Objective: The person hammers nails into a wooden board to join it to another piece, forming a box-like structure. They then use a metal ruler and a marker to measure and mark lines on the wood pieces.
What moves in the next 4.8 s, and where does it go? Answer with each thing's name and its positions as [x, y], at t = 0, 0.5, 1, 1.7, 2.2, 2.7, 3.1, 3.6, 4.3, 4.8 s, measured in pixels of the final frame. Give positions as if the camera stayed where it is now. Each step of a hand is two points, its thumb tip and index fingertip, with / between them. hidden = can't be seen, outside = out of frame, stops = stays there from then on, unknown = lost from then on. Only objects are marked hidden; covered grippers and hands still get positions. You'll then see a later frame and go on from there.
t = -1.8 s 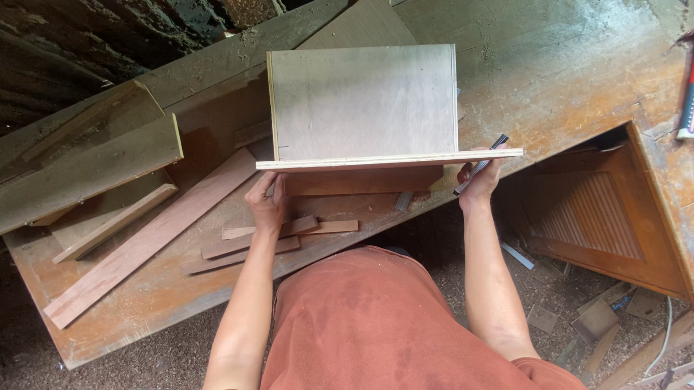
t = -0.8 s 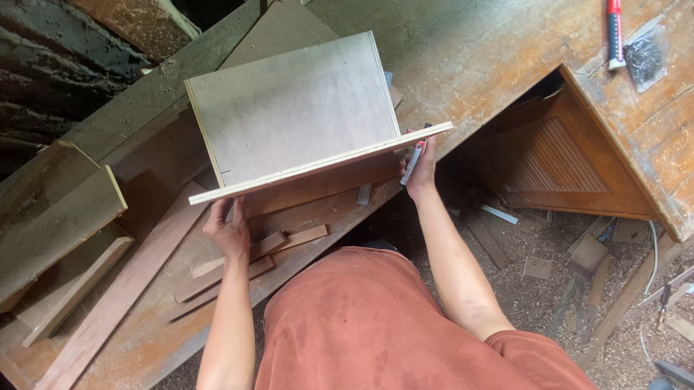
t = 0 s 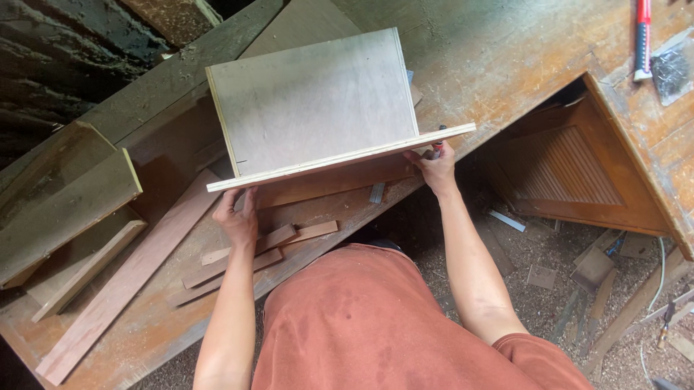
flat plywood panel: [342, 166] [348, 166] [350, 164] [348, 169] [347, 174] [354, 168] [352, 166] [350, 155] [322, 217] [334, 231]
marker pen: [436, 149] [440, 152] [456, 156] [459, 138] [438, 123] [463, 132] [443, 171] [465, 166] [431, 118] [437, 133]
left hand: [251, 187]/[245, 182] [253, 186]/[248, 180] [257, 186]/[250, 181] [260, 190]/[253, 186] [264, 196]/[255, 188] [277, 185]/[250, 160] [279, 185]/[236, 156] [355, 216]/[348, 210] [371, 204]/[369, 200] [367, 216]/[370, 210]
right hand: [407, 153]/[416, 136] [409, 156]/[419, 138] [443, 148]/[441, 133] [449, 127]/[440, 127] [423, 123]/[424, 131] [449, 136]/[444, 125] [427, 158]/[438, 148] [465, 151]/[459, 157] [434, 115]/[425, 125] [439, 131]/[431, 141]

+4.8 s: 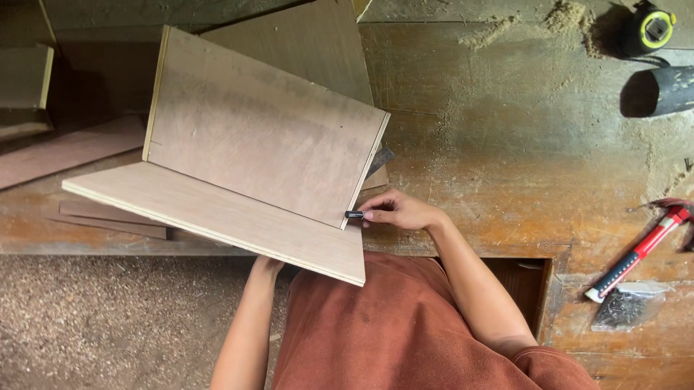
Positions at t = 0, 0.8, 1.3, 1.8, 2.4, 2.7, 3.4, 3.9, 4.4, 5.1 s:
flat plywood panel: [228, 220] [230, 212] [218, 205] [202, 213] [204, 205] [210, 201] [209, 210] [217, 201] [216, 203] [213, 214]
plywood box structure: [264, 130] [264, 130] [244, 137] [229, 150] [231, 138] [238, 138] stops
marker pen: [365, 214] [368, 208] [379, 121] [367, 152] [355, 154] [373, 168] [332, 208] [342, 206] [333, 214] [318, 218]
left hand: [276, 222]/[289, 214] [326, 235]/[315, 223] [363, 227]/[346, 225] [328, 228]/[309, 227] [311, 214]/[265, 226] [320, 216]/[279, 217] [307, 222]/[277, 225] [312, 220]/[274, 222] [310, 222]/[285, 222] [305, 229]/[287, 229]
right hand: [365, 216]/[357, 215] [360, 210]/[355, 206] [354, 145]/[374, 84] [338, 183]/[363, 129] [332, 174]/[354, 129] [372, 177]/[359, 164] [321, 214]/[320, 203] [321, 218]/[332, 200] [329, 221]/[327, 212] [315, 224]/[312, 218]

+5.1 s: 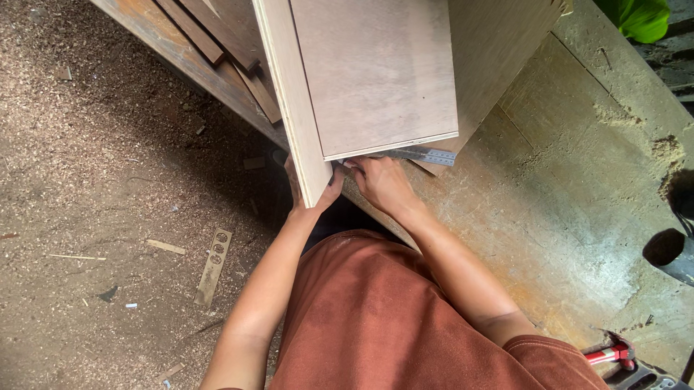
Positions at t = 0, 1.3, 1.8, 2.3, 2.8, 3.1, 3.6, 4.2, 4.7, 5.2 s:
flat plywood panel: [288, 82] [292, 82] [293, 83] [290, 83] [271, 69] [235, 57] [225, 36] outside outside outside
plywood box structure: [375, 54] [375, 54] [375, 54] [375, 54] [375, 54] [375, 54] outside outside outside outside
marker pen: [359, 168] [353, 169] [357, 169] [371, 167] [366, 156] [353, 144] [360, 123] [392, 125] [383, 168] [371, 169]
metal ruler: [403, 153] [403, 153] [403, 153] [403, 153] [403, 153] [403, 153] [403, 153] [403, 153] [411, 140] [394, 117]
left hand: [341, 167]/[328, 153] [341, 161]/[325, 147] [343, 164]/[323, 145] [342, 170]/[321, 144] [342, 187]/[326, 155] [274, 174]/[269, 157] [235, 152]/[247, 139] [209, 102]/[222, 85] [190, 90]/[214, 71] [236, 94]/[260, 81]
right hand: [355, 170]/[352, 164] [353, 171]/[353, 170] [359, 172]/[355, 160] [361, 171]/[361, 168] [358, 160]/[358, 159] [349, 144]/[345, 147] [341, 121]/[348, 124] [389, 117]/[398, 123] [377, 163]/[390, 168] [371, 160]/[375, 173]

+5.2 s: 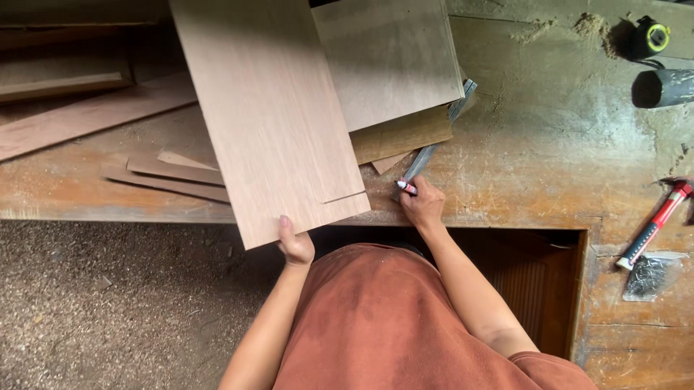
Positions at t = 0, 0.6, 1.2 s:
flat plywood panel: [273, 114] [293, 88] [282, 83]
marker pen: [409, 187] [425, 171] [418, 180]
left hand: [286, 219]/[287, 197] [330, 180]/[349, 177] [403, 209]/[404, 190]
right hand: [403, 182]/[413, 187] [419, 155]/[410, 177] [409, 170]/[402, 187]

